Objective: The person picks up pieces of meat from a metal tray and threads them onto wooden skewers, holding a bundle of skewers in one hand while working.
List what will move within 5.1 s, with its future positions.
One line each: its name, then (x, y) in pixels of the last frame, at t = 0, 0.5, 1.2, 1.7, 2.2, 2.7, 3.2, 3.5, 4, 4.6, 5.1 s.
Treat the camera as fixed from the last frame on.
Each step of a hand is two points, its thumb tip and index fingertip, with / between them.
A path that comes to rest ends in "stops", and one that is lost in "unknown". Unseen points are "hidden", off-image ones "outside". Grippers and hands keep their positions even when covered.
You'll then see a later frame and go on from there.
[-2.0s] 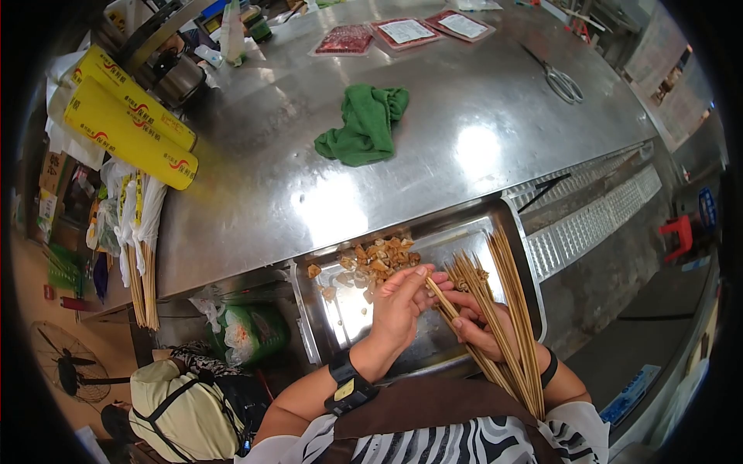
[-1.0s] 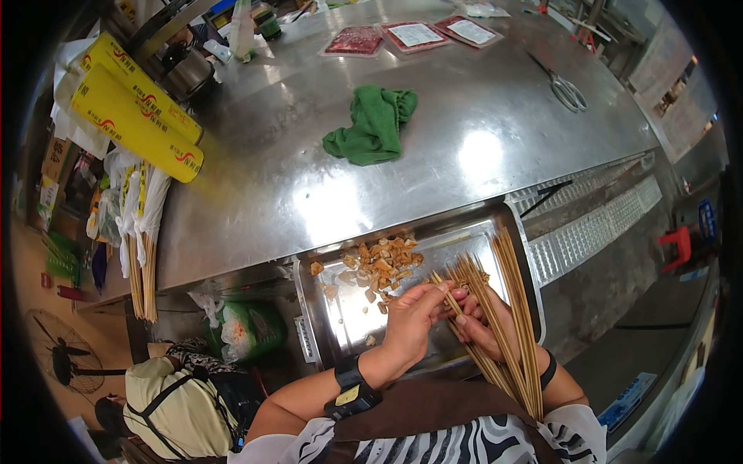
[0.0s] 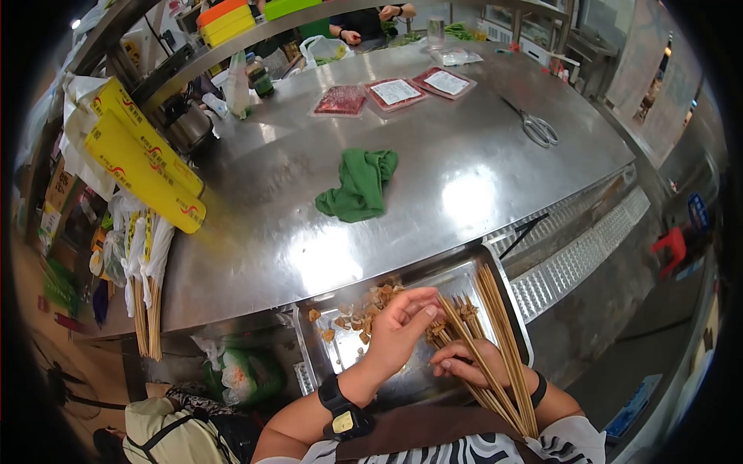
bundle of wooden skewers: (477, 383) (475, 380) (463, 375) stops
small brown meat piece: hidden hidden (320, 334) (323, 332) (368, 329) (378, 319) (393, 313) (406, 309) (413, 310) (413, 309) (418, 313)
left hand: (436, 310)/(433, 289) (428, 317)/(420, 298) (413, 313)/(415, 307) (327, 335)/(323, 331) (365, 332)/(362, 324) (378, 321)/(381, 311) (389, 314)/(390, 303) (401, 310)/(403, 302) (406, 313)/(409, 305) (407, 312)/(410, 304) (415, 318)/(416, 308)
right hand: (447, 363)/(436, 362) (448, 357)/(436, 355) (447, 356)/(440, 341) (450, 357)/(440, 334) stops

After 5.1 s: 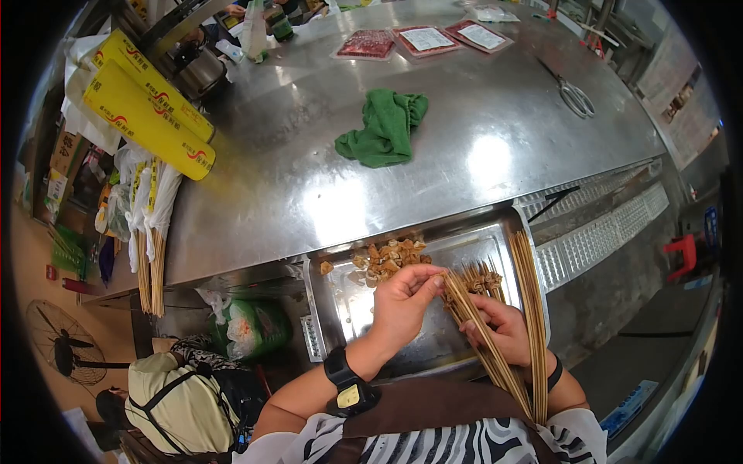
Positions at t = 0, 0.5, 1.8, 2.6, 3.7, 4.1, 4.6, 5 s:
small brown meat piece: (443, 276) (447, 278) (456, 294) hidden hidden hidden hidden hidden
small brown meat piece: hidden hidden hidden hidden hidden (380, 269) (426, 270) (434, 274)
left hand: (438, 281)/(441, 269) (436, 274)/(441, 267) (450, 290)/(459, 290) (455, 284)/(457, 263) (333, 285)/(330, 279) (376, 271)/(385, 264) (419, 274)/(424, 263) (431, 280)/(432, 267)
right hand: (466, 327)/(460, 297) (470, 327)/(458, 302) (471, 324)/(475, 316) (473, 332)/(457, 329) (472, 336)/(465, 299) (471, 335)/(462, 300) stops

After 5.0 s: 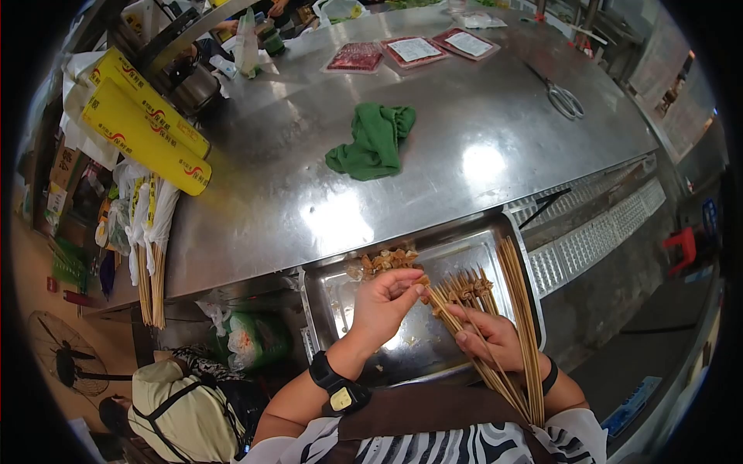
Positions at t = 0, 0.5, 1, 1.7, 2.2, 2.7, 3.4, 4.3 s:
bundle of wooden skewers: (477, 354) (477, 357) (476, 353) (475, 354) (476, 351) (477, 352) (480, 355) (493, 375)
small brown meat piece: (424, 282) (426, 287) (432, 289) (431, 288) (434, 288) (441, 295) (443, 298) hidden
left hand: (421, 288)/(421, 275) (424, 295)/(426, 280) (427, 294)/(429, 282) (424, 283)/(429, 278) (425, 284)/(438, 283) (436, 290)/(445, 289) (442, 301)/(447, 301) (490, 280)/(489, 278)
right hand: (461, 338)/(449, 308) (462, 341)/(450, 313) (461, 334)/(450, 307) (461, 336)/(450, 306) (463, 334)/(451, 305) (463, 332)/(455, 299) (464, 331)/(456, 295) (454, 343)/(448, 344)

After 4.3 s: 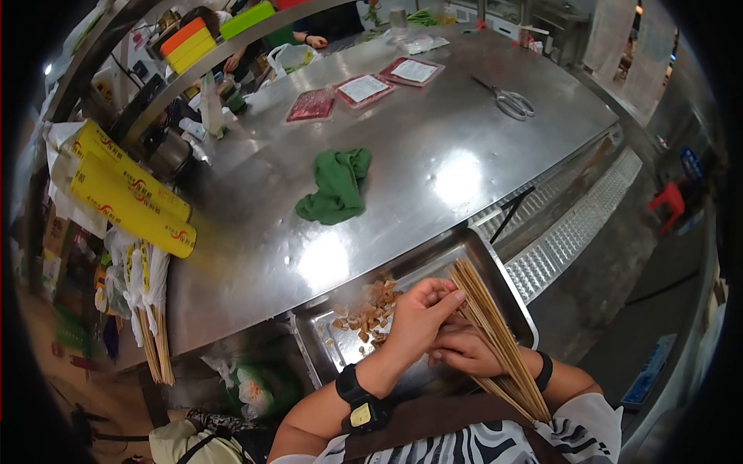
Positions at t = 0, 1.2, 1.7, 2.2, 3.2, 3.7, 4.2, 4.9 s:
bundle of wooden skewers: (483, 378) (455, 357) (455, 356) (459, 359) stops
small brown meat piece: hidden hidden (376, 335) (382, 329) (403, 299) stops
left hand: (458, 293)/(458, 291) (349, 312)/(343, 303) (371, 339)/(372, 329) (380, 328)/(382, 327) (398, 293)/(400, 291) (397, 299)/(404, 295) stops
right hand: (438, 355)/(433, 357) (446, 342)/(435, 315) (443, 344)/(430, 316) (442, 345)/(430, 317) (444, 345)/(430, 318) stops

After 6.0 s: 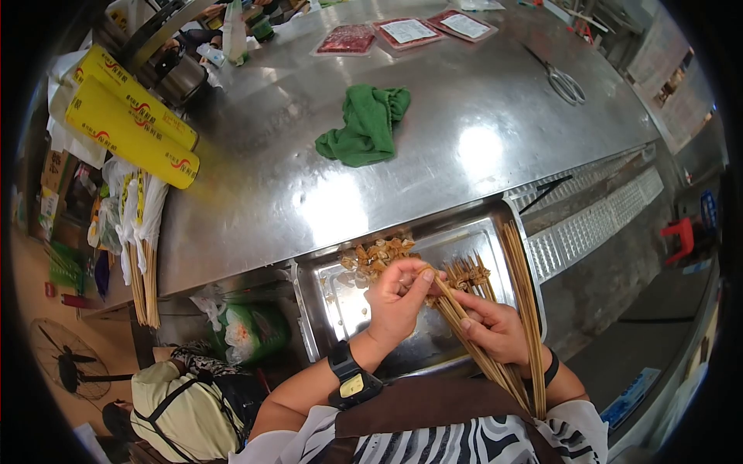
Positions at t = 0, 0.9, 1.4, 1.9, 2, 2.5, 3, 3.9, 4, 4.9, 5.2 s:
bundle of wooden skewers: (479, 349) (479, 350) (480, 350) (494, 357) (496, 362) (502, 371) (495, 367) (485, 350) stops
small brown meat piece: (431, 273) (439, 282) (448, 292) (449, 289) hidden hidden hidden hidden hidden hidden hidden
left hand: (427, 274)/(432, 266) (428, 273)/(441, 274) (443, 289)/(450, 290) (448, 285)/(451, 288) (450, 283)/(449, 280) (498, 255)/(495, 245) (468, 265)/(461, 244) (415, 296)/(421, 290) (420, 295)/(424, 290) (419, 275)/(422, 258) (421, 273)/(423, 262)
right hand: (465, 327)/(453, 294) (465, 327)/(452, 295) (466, 324)/(459, 298) (471, 328)/(469, 297) (469, 351)/(454, 329) (455, 345)/(439, 332) (460, 332)/(444, 319) (477, 313)/(466, 287) (476, 314)/(466, 287) (474, 320)/(462, 290) (471, 325)/(457, 295)

